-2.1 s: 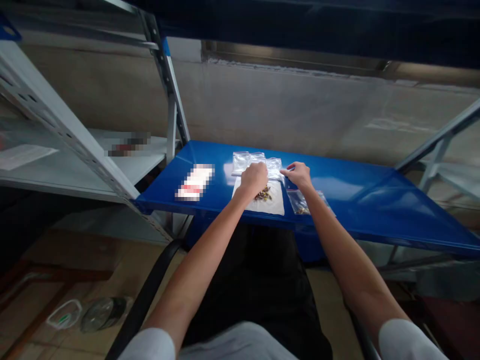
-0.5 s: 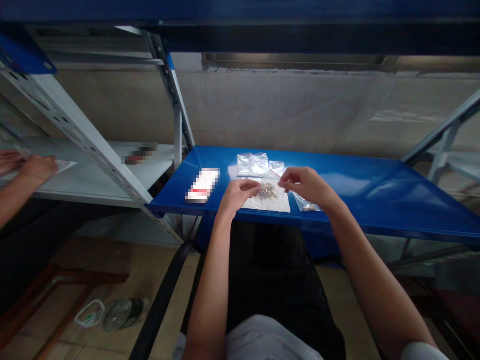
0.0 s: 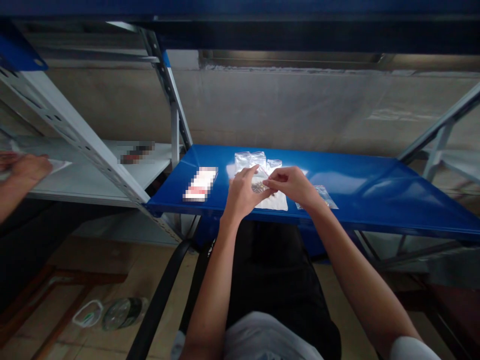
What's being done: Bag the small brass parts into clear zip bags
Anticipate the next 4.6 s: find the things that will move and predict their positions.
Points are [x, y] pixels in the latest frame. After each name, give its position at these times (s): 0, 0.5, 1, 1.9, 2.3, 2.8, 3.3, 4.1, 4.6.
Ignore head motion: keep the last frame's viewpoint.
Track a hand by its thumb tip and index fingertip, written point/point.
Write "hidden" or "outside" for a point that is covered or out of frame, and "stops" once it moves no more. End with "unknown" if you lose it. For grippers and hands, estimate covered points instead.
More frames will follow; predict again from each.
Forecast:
left hand: [274, 189]/[262, 166] [264, 190]/[258, 173] [263, 192]/[257, 175] [272, 195]/[267, 177] [266, 192]/[261, 176] stops
right hand: [262, 182]/[268, 187] [273, 185]/[274, 188] [276, 194]/[275, 196] [267, 182]/[269, 190] [272, 191]/[270, 189] [272, 193]/[269, 191] [273, 186]/[273, 188] [268, 192]/[269, 192] [269, 194]/[268, 195]

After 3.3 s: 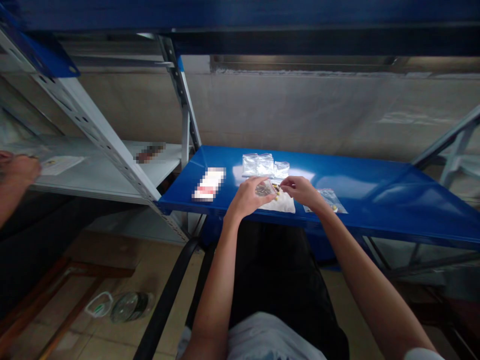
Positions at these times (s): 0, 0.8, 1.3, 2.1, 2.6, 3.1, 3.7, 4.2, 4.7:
right hand: [281, 188]/[281, 190] [276, 194]/[277, 194] [277, 195]/[276, 197] [283, 196]/[279, 198] [280, 186]/[278, 190] [277, 195]/[276, 195] [275, 197]/[275, 198] [280, 185]/[281, 187] [278, 185]/[276, 188]

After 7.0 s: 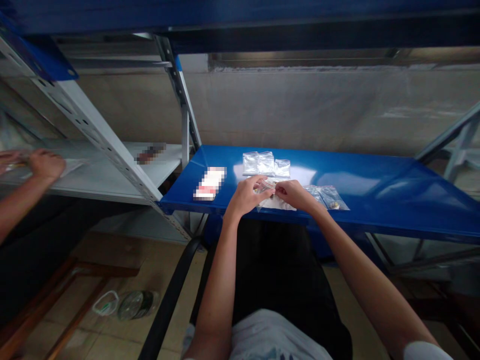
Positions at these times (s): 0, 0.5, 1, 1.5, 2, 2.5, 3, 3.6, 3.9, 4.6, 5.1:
clear zip bag: [263, 192] [267, 190] [265, 190] [265, 191] [265, 190] [268, 189] [268, 190] [270, 188] [269, 189] [268, 190] [291, 191]
left hand: [274, 190]/[269, 180] [280, 192]/[273, 180] [277, 191]/[271, 180] [276, 190]/[270, 180] [278, 192]/[272, 177] [268, 178]/[267, 174] [267, 175]/[266, 179] [270, 177]/[267, 179] [270, 178]/[268, 180] [273, 181]/[271, 180] [284, 174]/[287, 174]
right hand: [279, 192]/[278, 198] [275, 183]/[274, 185] [286, 191]/[279, 191] [283, 181]/[281, 185] [272, 189]/[277, 196] [279, 179]/[280, 173] [275, 180]/[277, 181] [275, 179]/[277, 185] [272, 180]/[274, 185] [275, 180]/[277, 188] [294, 181]/[294, 172]

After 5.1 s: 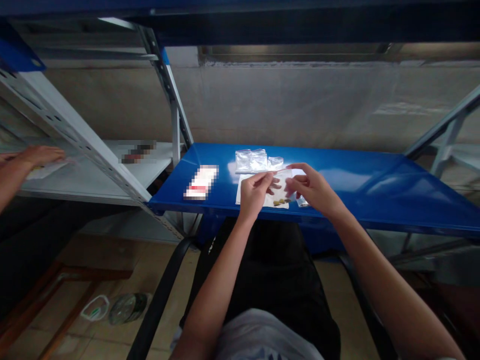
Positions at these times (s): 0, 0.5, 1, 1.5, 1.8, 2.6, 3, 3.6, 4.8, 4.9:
clear zip bag: [281, 189] [354, 191] [343, 194] [335, 195] [331, 197] [336, 196] stops
clear zip bag: hidden hidden hidden hidden hidden [257, 160] [258, 161] [261, 154] [257, 177] [256, 178]
left hand: [274, 172]/[277, 172] [344, 178]/[345, 181] [332, 182]/[330, 176] [326, 195]/[325, 189] [325, 190]/[323, 181] [243, 165]/[240, 157] [252, 170]/[251, 162] [253, 154]/[248, 151] [254, 171]/[256, 163] [260, 177]/[255, 162]
right hand: [284, 179]/[285, 170] [356, 188]/[360, 189] [344, 191]/[347, 186] [337, 197]/[337, 194] [339, 194]/[340, 191] [266, 164]/[271, 160] [265, 170]/[267, 167] [267, 162]/[269, 165] [260, 176]/[262, 182] [260, 176]/[262, 183]

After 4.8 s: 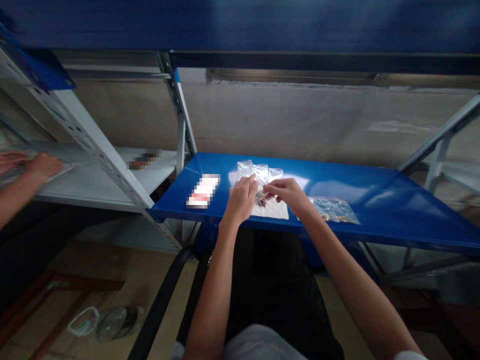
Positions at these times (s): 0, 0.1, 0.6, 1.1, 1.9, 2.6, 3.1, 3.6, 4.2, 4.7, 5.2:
clear zip bag: [259, 188] [259, 188] [256, 190] [252, 191] [257, 195] [257, 195] [256, 195] [257, 195] [252, 195] [252, 195] [256, 196]
left hand: [257, 182]/[258, 174] [262, 188]/[258, 173] [264, 192]/[256, 178] [259, 193]/[253, 180] [267, 201]/[262, 187] [270, 200]/[265, 185] [267, 199]/[264, 184] [270, 200]/[266, 185] [263, 196]/[259, 183] [262, 195]/[258, 183] [270, 197]/[265, 186]
right hand: [262, 187]/[264, 193] [262, 187]/[264, 194] [284, 167]/[263, 186] [277, 195]/[274, 194] [275, 191]/[276, 194] [277, 191]/[272, 189] [280, 192]/[275, 193] [266, 191]/[263, 191] [268, 189]/[267, 189] [273, 184]/[271, 185] [263, 185]/[261, 190]

